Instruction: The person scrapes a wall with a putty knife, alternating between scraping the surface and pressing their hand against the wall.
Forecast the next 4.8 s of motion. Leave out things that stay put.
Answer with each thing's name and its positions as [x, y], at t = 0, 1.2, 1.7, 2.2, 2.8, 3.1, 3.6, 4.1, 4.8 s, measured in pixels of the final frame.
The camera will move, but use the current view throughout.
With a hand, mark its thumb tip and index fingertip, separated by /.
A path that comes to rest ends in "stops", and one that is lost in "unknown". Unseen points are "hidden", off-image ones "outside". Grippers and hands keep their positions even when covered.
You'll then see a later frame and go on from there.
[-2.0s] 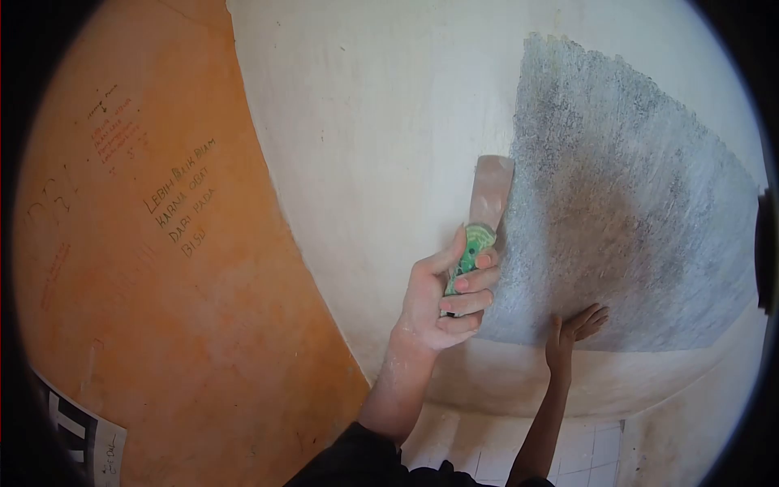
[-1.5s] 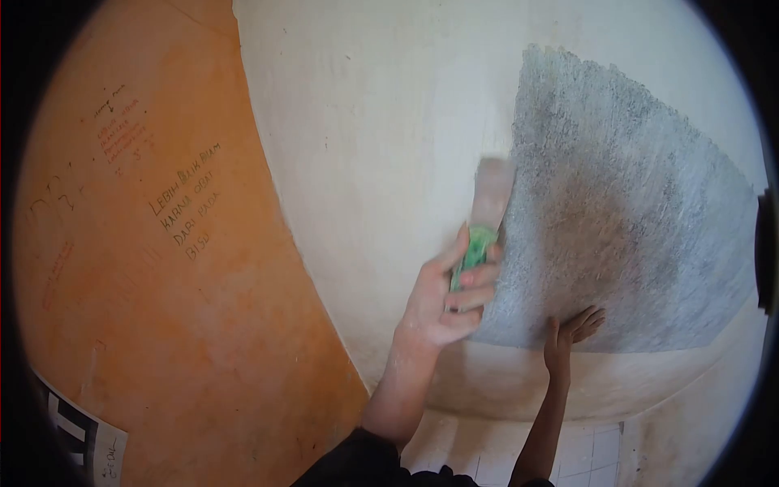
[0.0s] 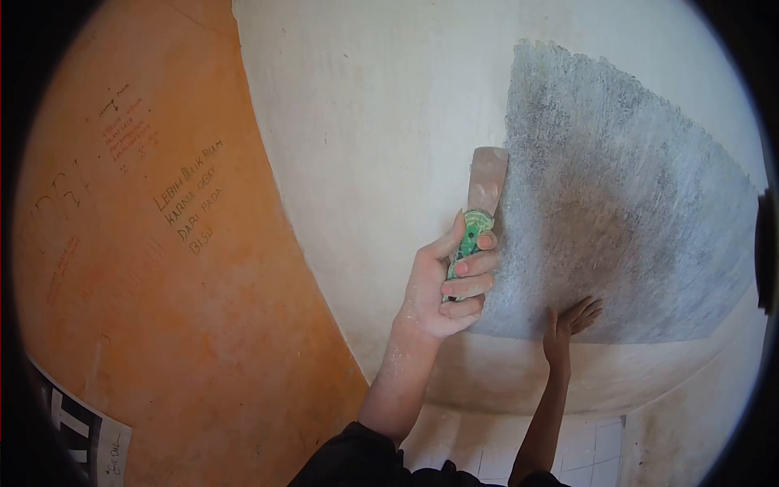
putty knife with green handle: [480, 219] [482, 231] [486, 223] [488, 173] [482, 241] [481, 248] [493, 164] [489, 251] [508, 220]
left hand: [460, 223]/[479, 246] [463, 220]/[486, 243] [466, 218]/[491, 241] [466, 183]/[494, 205] [461, 234]/[489, 256] [463, 235]/[489, 258] [469, 177]/[505, 198] [469, 239]/[497, 262] [482, 213]/[515, 238]

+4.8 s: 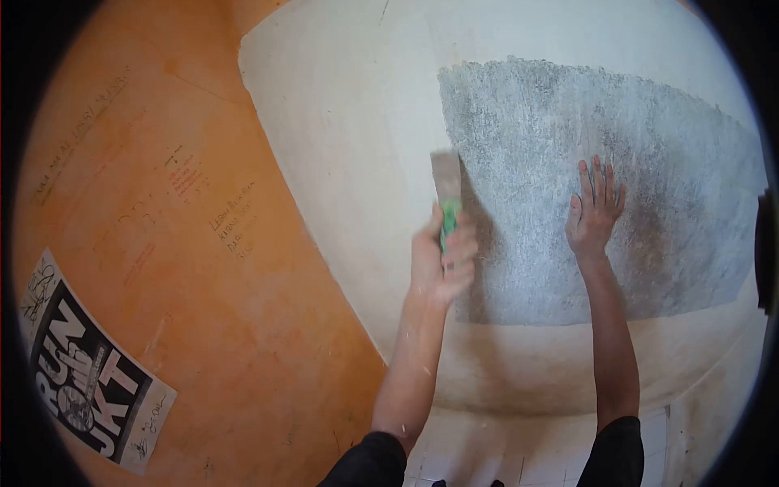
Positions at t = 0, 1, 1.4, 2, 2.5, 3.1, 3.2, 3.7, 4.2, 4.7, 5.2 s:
putty knife with green handle: [450, 205] [450, 175] [440, 169] [446, 223] [432, 156] [446, 230] [447, 213] [449, 199] [444, 213] [449, 192] [434, 120]
left hand: [433, 204]/[455, 216] [433, 183]/[458, 194] [424, 179]/[448, 191] [430, 218]/[450, 230] [421, 170]/[442, 181] [431, 224]/[450, 238] [432, 205]/[451, 218] [433, 201]/[454, 216] [433, 211]/[453, 226] [436, 192]/[454, 206] [423, 127]/[445, 136]

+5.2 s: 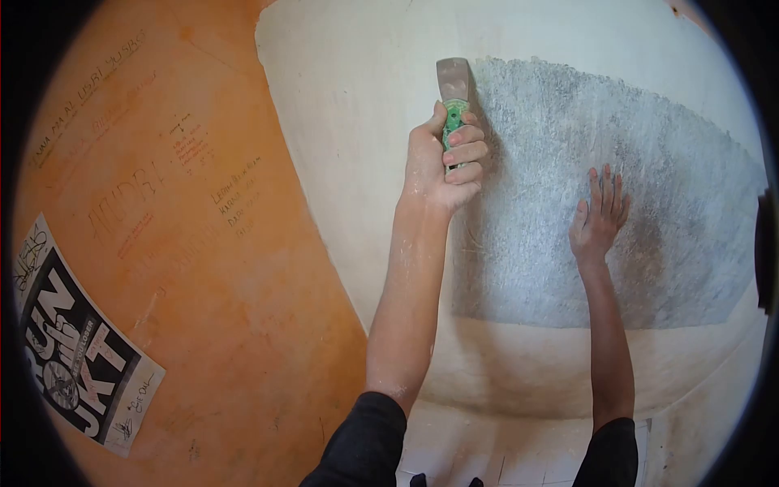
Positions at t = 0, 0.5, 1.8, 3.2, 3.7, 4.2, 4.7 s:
putty knife with green handle: [455, 110] [460, 153] [452, 192] [454, 181] [455, 202] [454, 245] [470, 237]
left hand: [443, 115]/[465, 127] [443, 154]/[463, 167] [439, 194]/[452, 211] [443, 181]/[452, 197] [443, 190]/[449, 208] [444, 240]/[469, 257] [403, 275]/[395, 265]

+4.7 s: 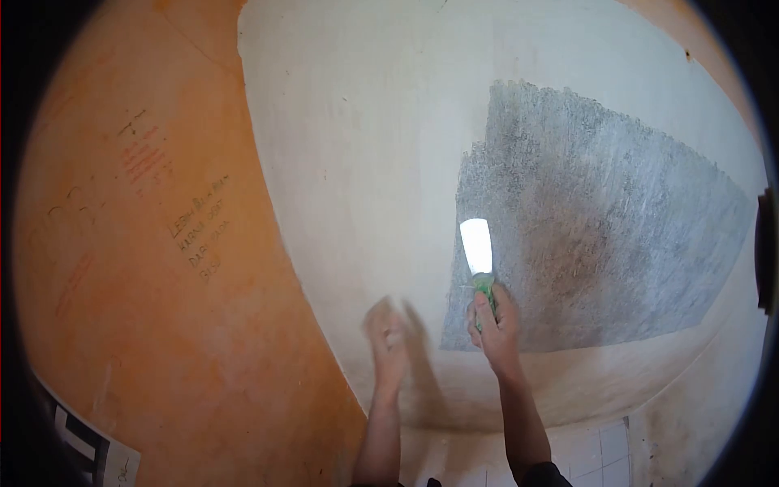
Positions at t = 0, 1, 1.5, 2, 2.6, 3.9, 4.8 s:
putty knife with green handle: [482, 278] [482, 196] [478, 228] [474, 232] [481, 231] [488, 227] [478, 228]
left hand: [399, 318]/[386, 305] [362, 312]/[327, 305] [358, 314]/[327, 306] [354, 318]/[326, 306] [357, 316]/[327, 304] [352, 255]/[331, 230] [353, 257]/[331, 231]
right hand: [481, 294]/[470, 295] [478, 216]/[469, 238] [480, 237]/[465, 256] [472, 239]/[457, 254] [481, 228]/[463, 247] [501, 225]/[473, 249] [496, 210]/[468, 239]

